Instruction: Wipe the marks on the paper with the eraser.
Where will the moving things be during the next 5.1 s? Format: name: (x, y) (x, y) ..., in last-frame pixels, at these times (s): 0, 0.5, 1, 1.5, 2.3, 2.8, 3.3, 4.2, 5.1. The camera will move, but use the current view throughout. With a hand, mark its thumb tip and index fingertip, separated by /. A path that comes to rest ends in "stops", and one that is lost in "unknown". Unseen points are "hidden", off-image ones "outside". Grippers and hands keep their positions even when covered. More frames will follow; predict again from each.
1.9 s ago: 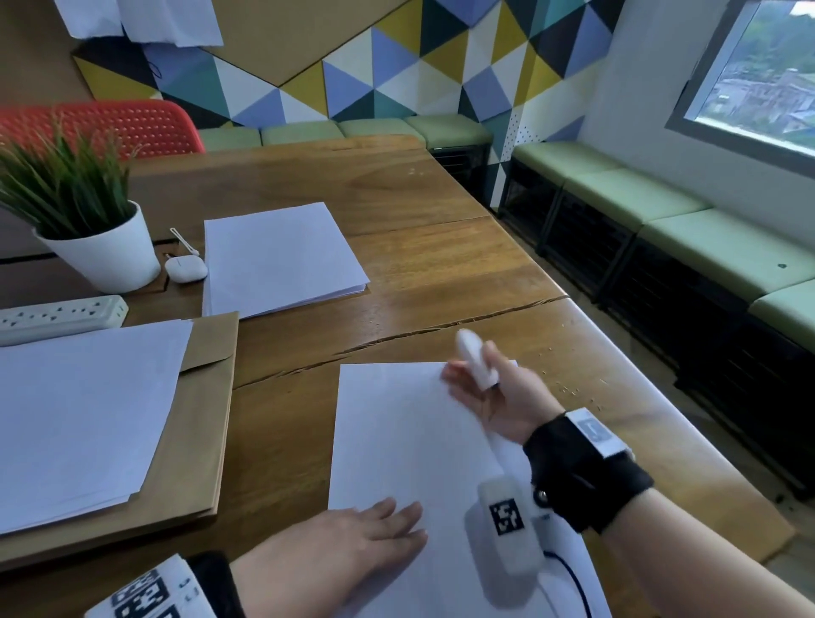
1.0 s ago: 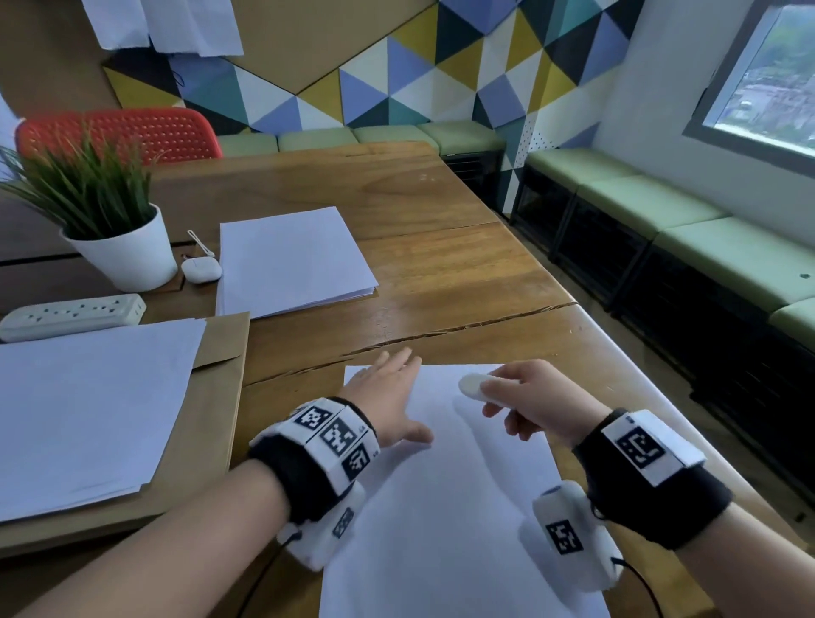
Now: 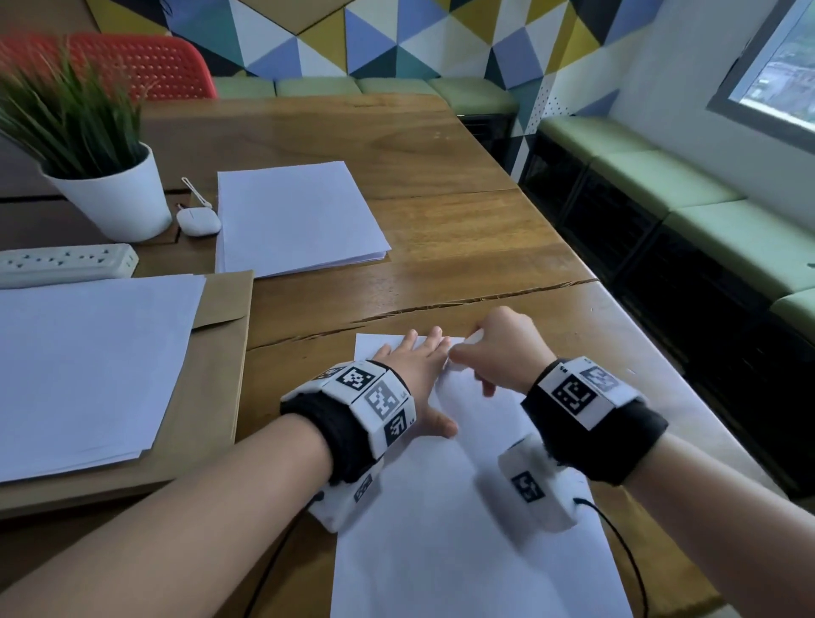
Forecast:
white eraser: (466, 347) (490, 349) (455, 360) (473, 358) (474, 351) (473, 373) (477, 356) (496, 401) (490, 379)
right hand: (460, 350)/(473, 367) (483, 336)/(493, 345) (453, 341)/(465, 359) (464, 348)/(471, 359) (456, 354)/(459, 350) (461, 368)/(468, 374) (464, 351)/(469, 359) (489, 407)/(474, 404) (480, 378)/(467, 368)

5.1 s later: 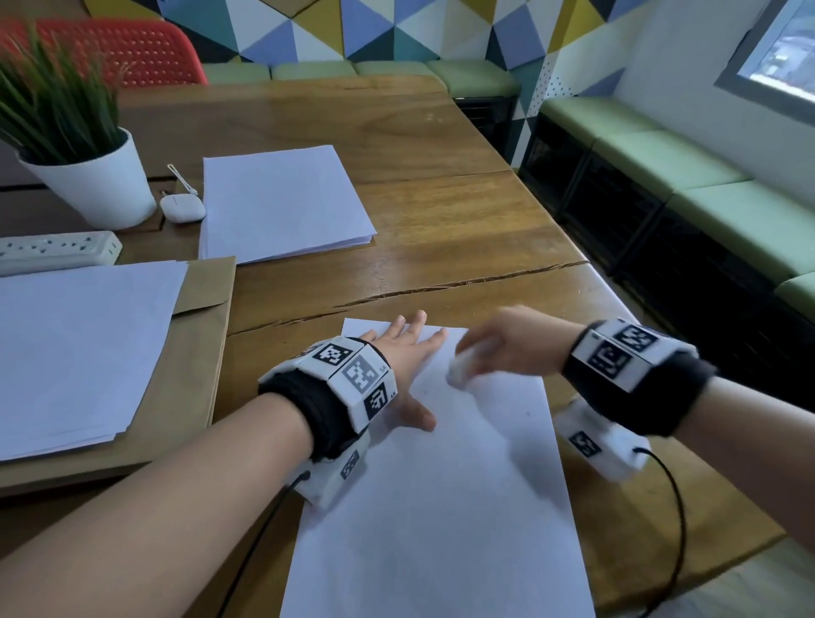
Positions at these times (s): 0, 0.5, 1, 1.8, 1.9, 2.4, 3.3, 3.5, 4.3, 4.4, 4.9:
white eraser: (471, 362) (472, 337) (485, 363) (487, 350) (484, 343) (467, 377) (477, 330) (498, 363) (506, 370) (481, 335) (470, 362)
left hand: (433, 426)/(445, 323) (431, 429)/(445, 325) (464, 410)/(444, 324) stops
right hand: (461, 361)/(450, 351) (455, 339)/(455, 333) (472, 368)/(480, 375) (474, 342)/(497, 353) (476, 335)/(500, 349) (460, 367)/(487, 380) (456, 334)/(461, 333) (481, 373)/(473, 368) (487, 372)/(482, 371) (463, 340)/(458, 340) (460, 359)/(439, 355)

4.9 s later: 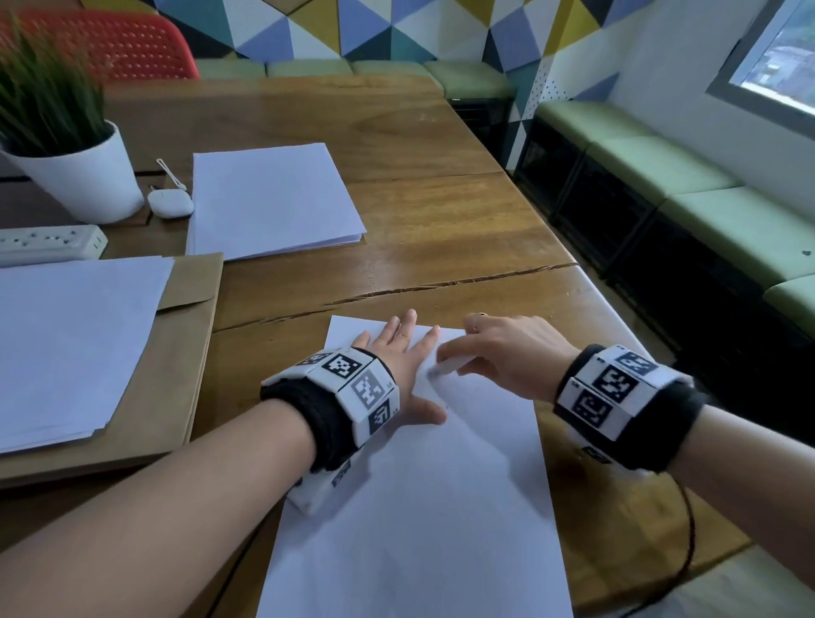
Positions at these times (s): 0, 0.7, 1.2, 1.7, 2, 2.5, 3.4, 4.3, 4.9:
white eraser: (456, 362) (491, 358) (494, 362) (493, 407) (479, 355) (483, 405) (481, 373) (453, 380) (445, 338)
left hand: (448, 416)/(438, 323) (448, 421)/(458, 329) (453, 440)/(458, 328) (454, 439)/(457, 327) (454, 438)/(456, 326) (454, 437)/(456, 326) (452, 438)/(454, 326) (413, 441)/(415, 327) (413, 440)/(415, 327)
right hand: (446, 359)/(425, 354) (472, 363)/(474, 361) (469, 371)/(473, 371) (471, 419)/(468, 416) (459, 363)/(461, 365) (462, 417)/(460, 412) (461, 380)/(465, 375) (437, 395)/(443, 396) (425, 345)/(444, 357)

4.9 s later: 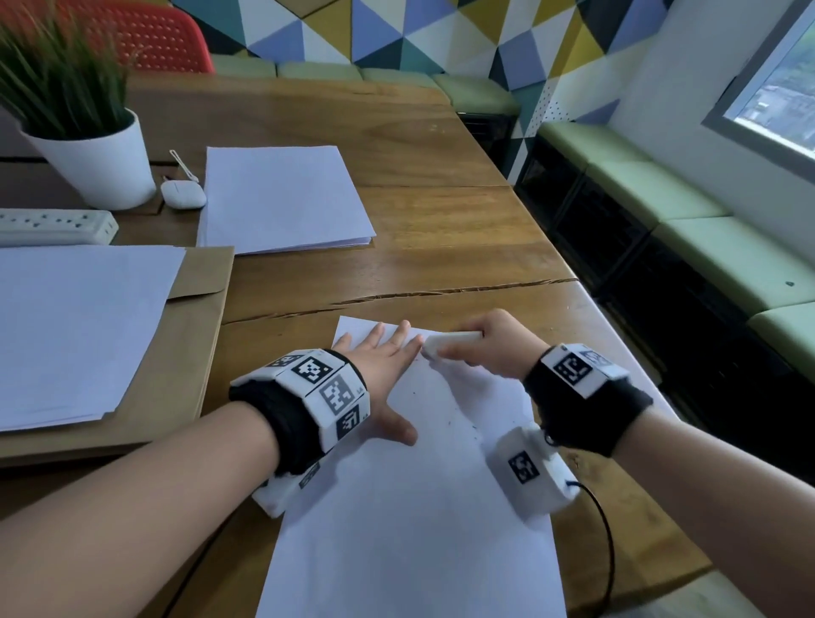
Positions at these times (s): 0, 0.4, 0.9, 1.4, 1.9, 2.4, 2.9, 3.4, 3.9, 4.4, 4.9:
white eraser: (451, 343) (452, 347) (488, 396) (430, 343) (425, 334) (503, 358) (488, 418) (454, 325) (437, 329) (387, 391) (387, 357)
left hand: (414, 440)/(421, 331) (416, 439)/(421, 332) (353, 395)/(370, 315) (332, 422)/(350, 312) (333, 421)/(352, 321) (330, 421)/(350, 326) (331, 420)/(351, 327) (333, 420)/(353, 325) (337, 429)/(361, 327) (337, 433)/(367, 328) (332, 434)/(366, 330)
right hand: (431, 348)/(449, 361) (429, 350)/(444, 368) (488, 374)/(458, 398) (434, 326)/(407, 341) (431, 319)/(399, 333) (512, 344)/(482, 348) (489, 387)/(459, 417) (462, 306)/(434, 318) (437, 308)/(420, 328) (372, 390)/(398, 406) (384, 344)/(406, 363)

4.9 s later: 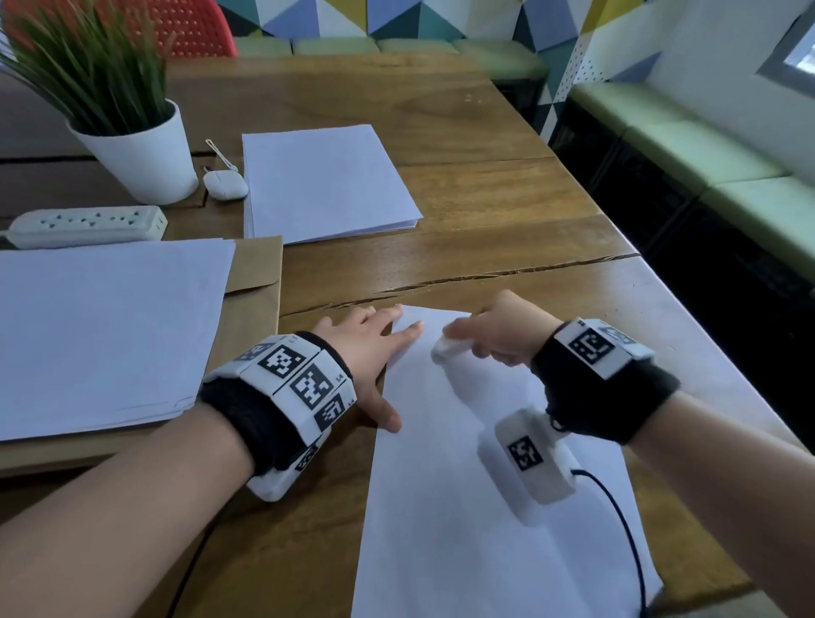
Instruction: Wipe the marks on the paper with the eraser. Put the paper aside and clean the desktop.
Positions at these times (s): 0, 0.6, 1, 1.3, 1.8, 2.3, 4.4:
white eraser: (452, 345) (509, 305) (551, 342) (552, 343) (556, 341) (586, 329) (342, 336)
white sheet of paper: (494, 449) (494, 449) (487, 451) (495, 451) (499, 453) (501, 406) (77, 443)
left hand: (401, 425)/(424, 317) (399, 425)/(416, 317) (417, 350)/(399, 343) (451, 351)/(435, 364) (468, 325)/(453, 357) (520, 326)/(475, 251) outside
right hand: (448, 332)/(472, 351) (504, 298)/(511, 322) (557, 319)/(543, 346) (557, 321)/(543, 351) (561, 321)/(532, 343) (572, 325)/(549, 328) (347, 333)/(355, 333)

